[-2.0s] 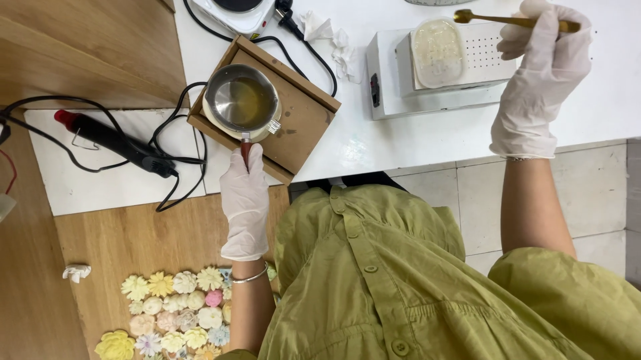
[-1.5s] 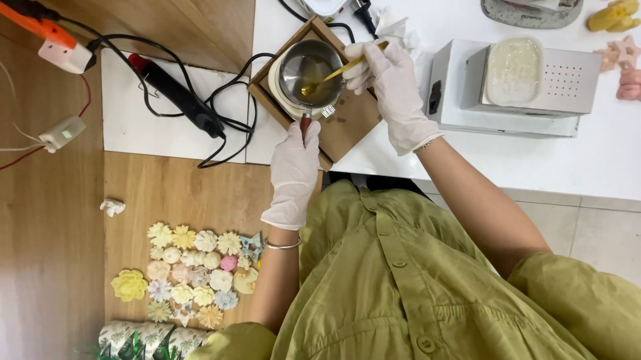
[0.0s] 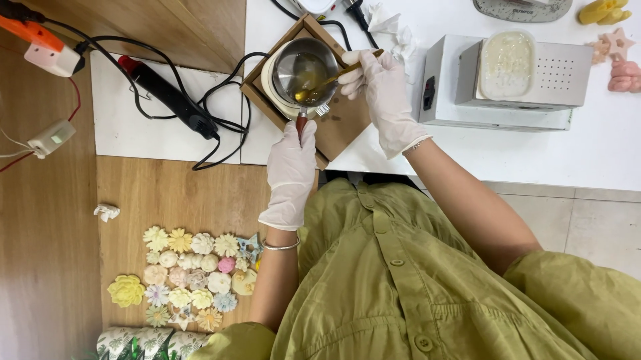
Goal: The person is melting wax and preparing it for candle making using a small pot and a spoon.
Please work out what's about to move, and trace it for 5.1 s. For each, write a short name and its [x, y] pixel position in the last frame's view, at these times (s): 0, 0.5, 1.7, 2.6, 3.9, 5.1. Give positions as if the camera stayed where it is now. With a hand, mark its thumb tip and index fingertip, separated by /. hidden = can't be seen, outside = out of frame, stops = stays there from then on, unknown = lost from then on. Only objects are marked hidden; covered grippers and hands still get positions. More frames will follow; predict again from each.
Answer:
long gold spoon: [340, 74] [399, 51] [561, 69] [344, 75] [567, 75] [576, 52]
right hand: [366, 48]/[348, 60] [442, 28]/[419, 35] [607, 59]/[575, 65] [369, 50]/[352, 61] [615, 68]/[594, 66] [619, 46]/[592, 47]

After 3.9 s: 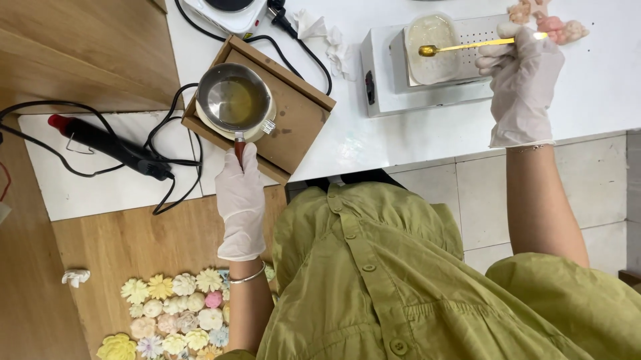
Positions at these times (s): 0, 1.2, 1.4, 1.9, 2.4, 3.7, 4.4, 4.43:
long gold spoon: [483, 43] [472, 25] [363, 37] [270, 95] [278, 86] [479, 45] [478, 49] [483, 45]
right hand: [523, 28]/[504, 30] [507, 13]/[485, 17] [399, 17]/[380, 26] [289, 67]/[276, 80] [304, 55]/[289, 69] [514, 28]/[491, 36] [507, 40]/[488, 42] [511, 38]/[492, 40]

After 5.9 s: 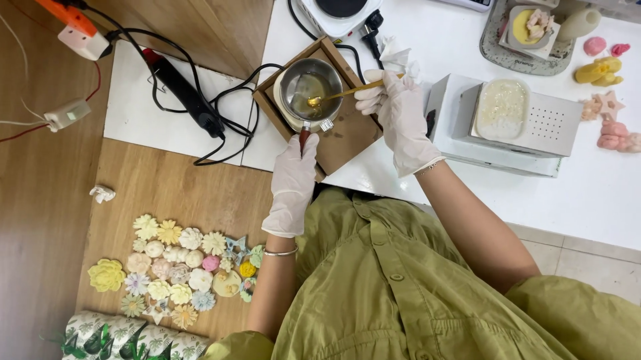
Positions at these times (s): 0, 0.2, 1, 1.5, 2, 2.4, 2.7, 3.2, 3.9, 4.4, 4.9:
long gold spoon: [356, 89] [386, 79] [553, 139] [565, 145] [443, 100] [358, 91] [357, 94] [364, 92] [551, 125] [581, 147] [509, 108]
small cream steel pot with wooden handle: [309, 94] [309, 94] [319, 93] [319, 94] [318, 96] [319, 93] [320, 93] stops
right hand: [391, 70]/[371, 76] [430, 63]/[407, 68] [601, 138]/[577, 137] [607, 144]/[580, 144] [486, 87]/[458, 93] [388, 68]/[369, 79] [385, 71]/[366, 83] [400, 70]/[379, 79] [602, 122]/[575, 122] [627, 145]/[593, 147] [552, 99]/[523, 106]

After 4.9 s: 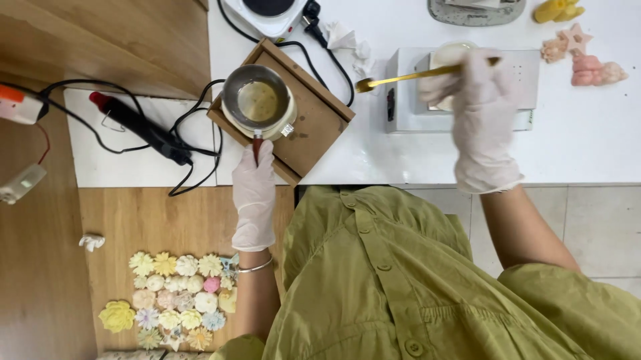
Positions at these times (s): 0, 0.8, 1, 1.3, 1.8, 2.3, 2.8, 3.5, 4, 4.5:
long gold spoon: [428, 73] [295, 94] [295, 95] [304, 86] [426, 60] [523, 90] [538, 87] [295, 96] [299, 93] [387, 63]
right hand: [465, 55]/[442, 67] [316, 68]/[302, 81] [319, 65]/[305, 80] [333, 57]/[316, 71] [471, 40]/[446, 48] [569, 74]/[544, 80] [576, 78]/[550, 86] [319, 69]/[304, 82] [326, 65]/[309, 80] [429, 40]/[407, 48]

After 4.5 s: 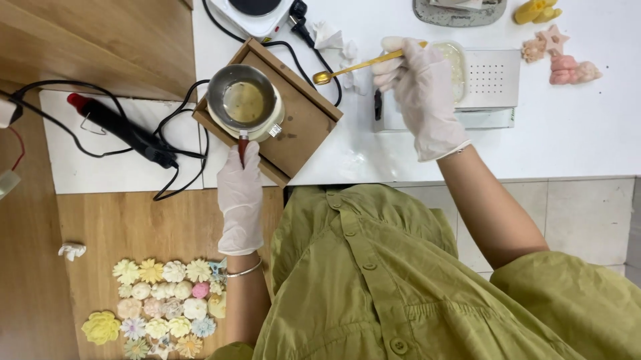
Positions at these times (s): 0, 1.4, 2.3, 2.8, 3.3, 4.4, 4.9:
long gold spoon: [370, 62] [516, 74] [281, 93] [289, 87] [424, 53] [519, 62] [333, 71]
right hand: [411, 39]/[389, 47] [546, 65]/[526, 78] [301, 66]/[287, 79] [319, 56]/[301, 71] [471, 36]/[446, 41] [553, 57]/[532, 61] [367, 46]/[347, 57]

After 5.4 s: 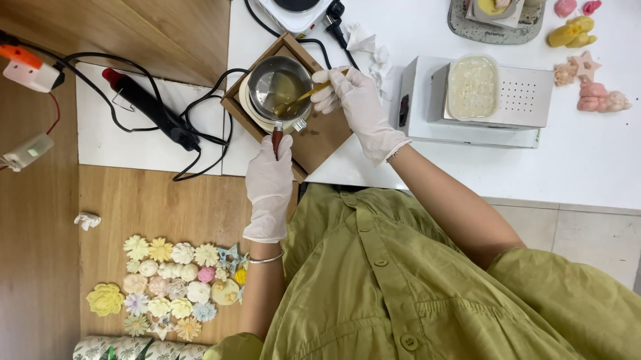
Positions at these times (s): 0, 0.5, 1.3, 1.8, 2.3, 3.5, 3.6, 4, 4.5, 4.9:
long gold spoon: [312, 92] [322, 91] [547, 104] [543, 103] [552, 83] [319, 94] [325, 93] [438, 77] [540, 108] [536, 107]
right hand: [335, 70]/[318, 80] [355, 66]/[337, 77] [595, 93]/[570, 99] [578, 100]/[552, 103] [591, 78]/[561, 83] [349, 68]/[332, 80] [358, 66]/[339, 78] [486, 61]/[459, 65] [583, 96]/[557, 101] [567, 98]/[546, 103]

